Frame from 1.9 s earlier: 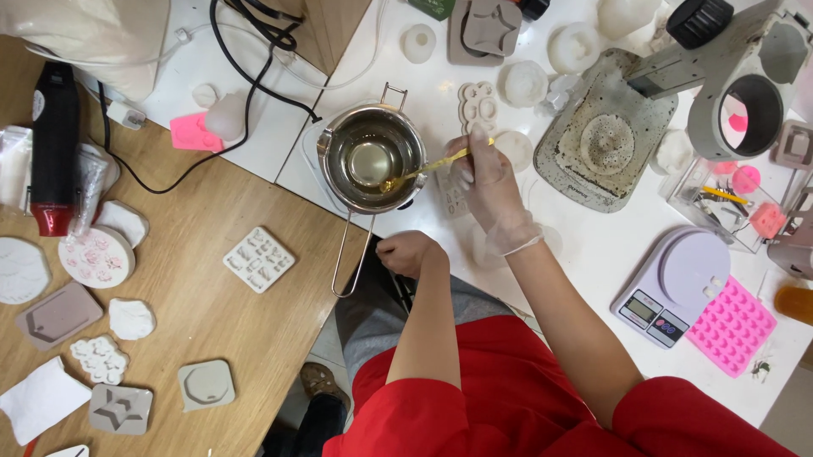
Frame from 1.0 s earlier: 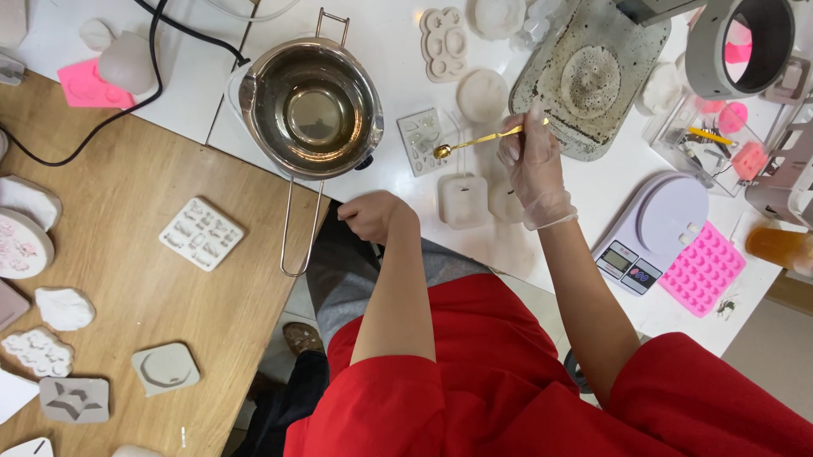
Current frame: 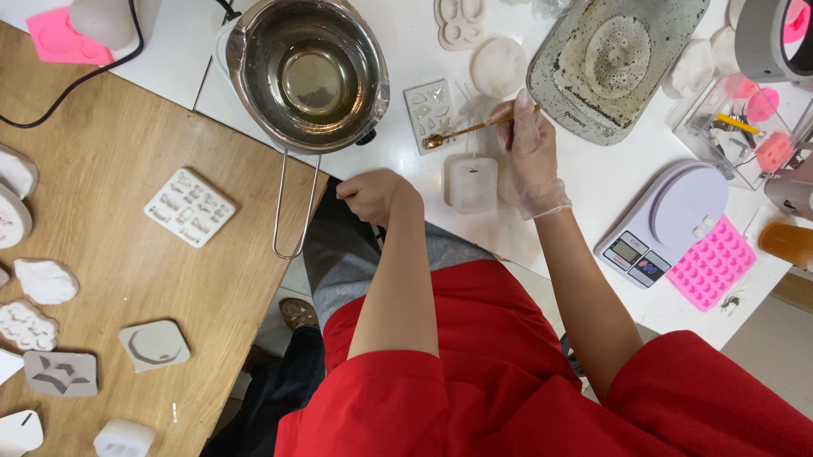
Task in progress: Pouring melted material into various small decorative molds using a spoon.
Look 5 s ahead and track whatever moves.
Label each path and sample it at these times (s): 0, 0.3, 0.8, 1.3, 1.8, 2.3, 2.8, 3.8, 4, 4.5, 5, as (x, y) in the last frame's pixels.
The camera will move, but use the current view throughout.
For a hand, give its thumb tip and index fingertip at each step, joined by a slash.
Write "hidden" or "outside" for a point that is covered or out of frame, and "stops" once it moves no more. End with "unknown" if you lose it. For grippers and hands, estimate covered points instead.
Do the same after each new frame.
small gold spoon: (476, 127) (473, 129) (463, 134) (454, 135) (462, 134) (450, 137) (456, 136) (375, 81) (373, 82) (372, 82) (406, 77)
right hand: (527, 95)/(491, 124) (523, 96)/(485, 124) (499, 101)/(472, 133) (479, 105)/(467, 142) (493, 99)/(472, 138) (473, 103)/(462, 140) (481, 101)/(468, 142) (419, 24)/(390, 75) (412, 26)/(386, 78) (412, 25)/(386, 78) (467, 8)/(437, 66)

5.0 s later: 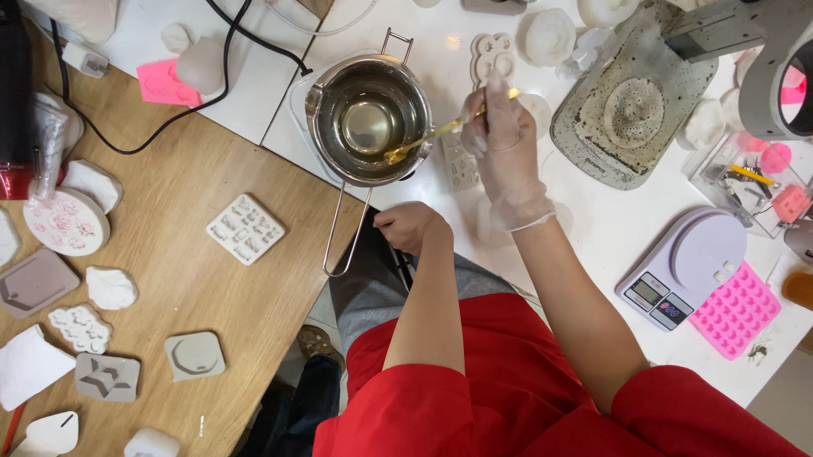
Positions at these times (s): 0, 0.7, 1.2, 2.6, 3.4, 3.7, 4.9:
small gold spoon: (445, 128) (503, 171) (493, 175) (523, 129) (430, 120) (444, 105) (450, 107)
right hand: (497, 78)/(471, 121) (548, 146)/(518, 169) (531, 153)/(502, 178) (591, 104)/(566, 125) (465, 106)/(438, 123) (483, 82)/(463, 109) (518, 67)/(478, 101)

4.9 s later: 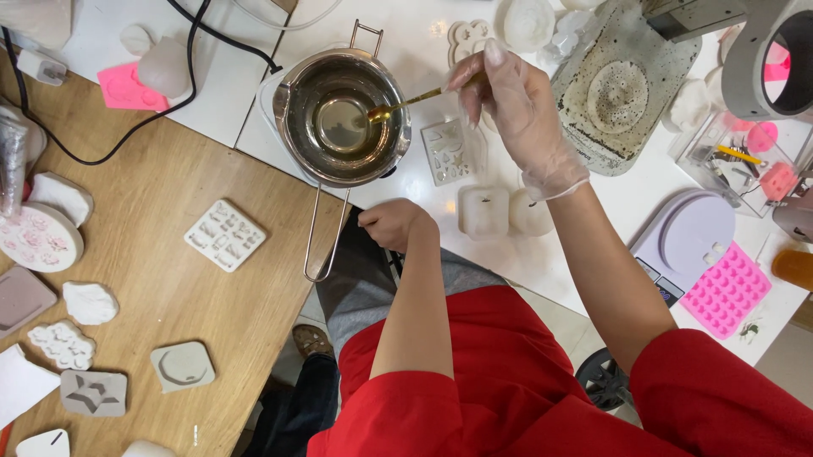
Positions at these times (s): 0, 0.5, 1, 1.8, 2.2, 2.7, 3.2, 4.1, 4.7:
small gold spoon: (427, 95) (437, 73) (399, 104) (387, 122) (396, 116) (411, 111) (413, 117) (427, 115) (486, 143)
right hand: (493, 49)/(456, 88) (531, 22)/(477, 60) (460, 54)/(427, 101) (424, 79)/(402, 121) (453, 57)/(429, 101) (476, 53)/(445, 105) (471, 53)/(451, 100) (494, 55)/(466, 101) (552, 103)/(517, 136)

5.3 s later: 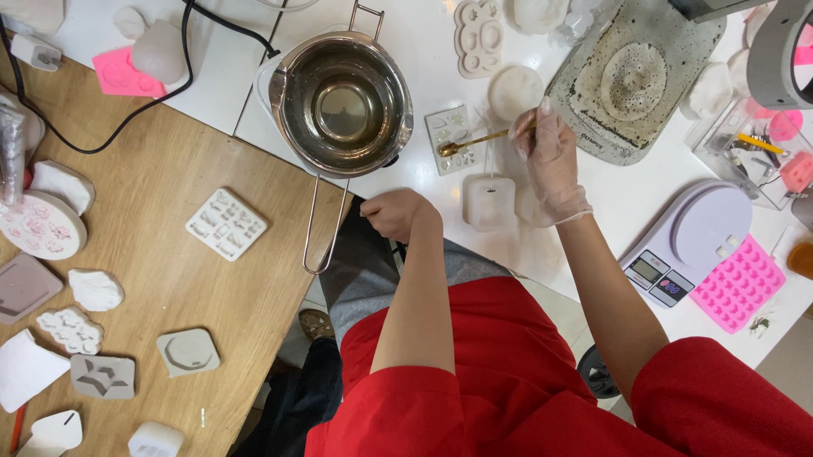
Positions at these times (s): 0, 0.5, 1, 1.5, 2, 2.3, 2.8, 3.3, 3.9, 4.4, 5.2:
small gold spoon: (486, 137) (485, 140) (483, 142) (476, 147) (463, 153) (468, 155) (459, 156) (457, 157) (451, 153) (449, 152) (494, 137)
right hand: (554, 103)/(518, 136) (549, 108)/(516, 139) (545, 111)/(510, 142) (518, 123)/(491, 153) (495, 139)/(481, 166) (500, 141)/(485, 173) (479, 140)/(472, 168) (471, 138)/(471, 165) (464, 130)/(464, 158) (465, 126)/(464, 154) (561, 104)/(517, 140)

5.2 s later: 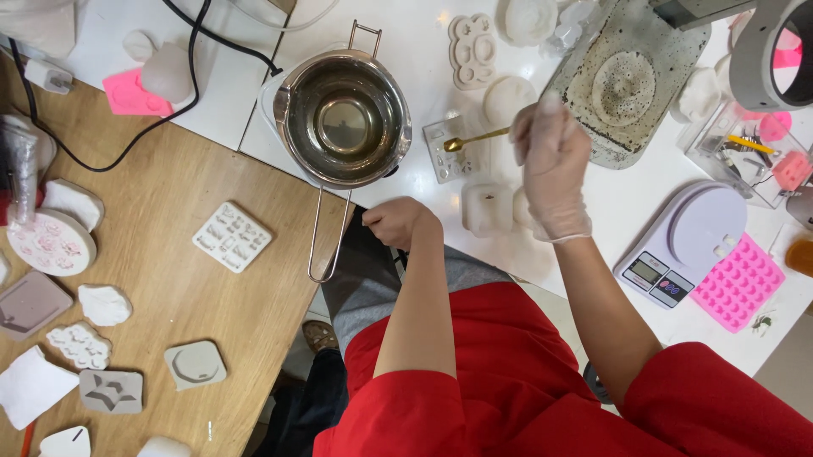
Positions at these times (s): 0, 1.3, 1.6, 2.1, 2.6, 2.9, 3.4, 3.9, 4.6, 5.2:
small gold spoon: (493, 133) (393, 105) (395, 107) (420, 102) (517, 119) (506, 133) (497, 136) (494, 135) (482, 132) (468, 136)
right hand: (555, 99)/(515, 136) (445, 55)/(415, 102) (445, 53)/(417, 102) (496, 35)/(458, 91) (600, 78)/(559, 115) (577, 98)/(538, 132) (560, 103)/(526, 136) (548, 101)/(519, 133) (525, 89)/(500, 122) (491, 81)/(475, 126)

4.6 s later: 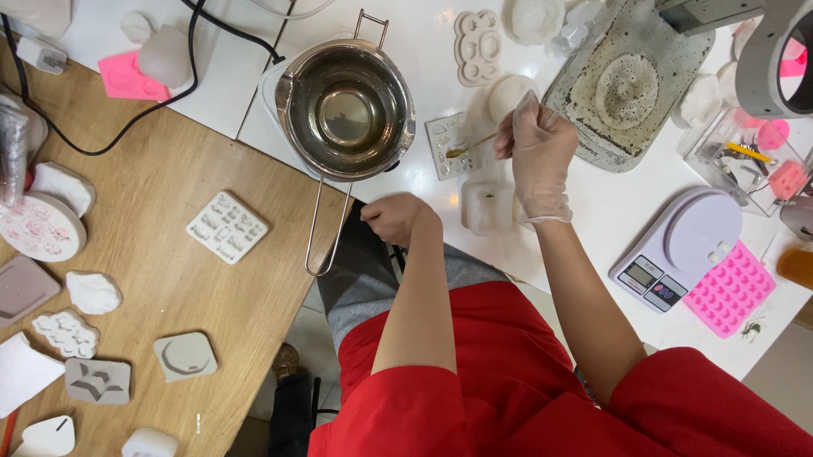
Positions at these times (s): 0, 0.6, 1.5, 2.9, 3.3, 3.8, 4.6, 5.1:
small gold spoon: (484, 140) (469, 143) (465, 148) (550, 100) (417, 109) (389, 122) (441, 166) (427, 161)
left hand: (358, 215)/(377, 205) (357, 213)/(377, 203) (358, 217)/(377, 207) (362, 216)/(390, 204) (361, 219)/(386, 206) (362, 216)/(391, 202) (324, 335)/(329, 318) (351, 316)/(349, 302)
right hand: (530, 98)/(503, 131) (496, 89)/(478, 134) (471, 116)/(477, 152) (655, 67)/(612, 97) (521, 69)/(464, 104) (477, 83)/(431, 117) (555, 165)/(474, 165) (506, 145)/(452, 159)

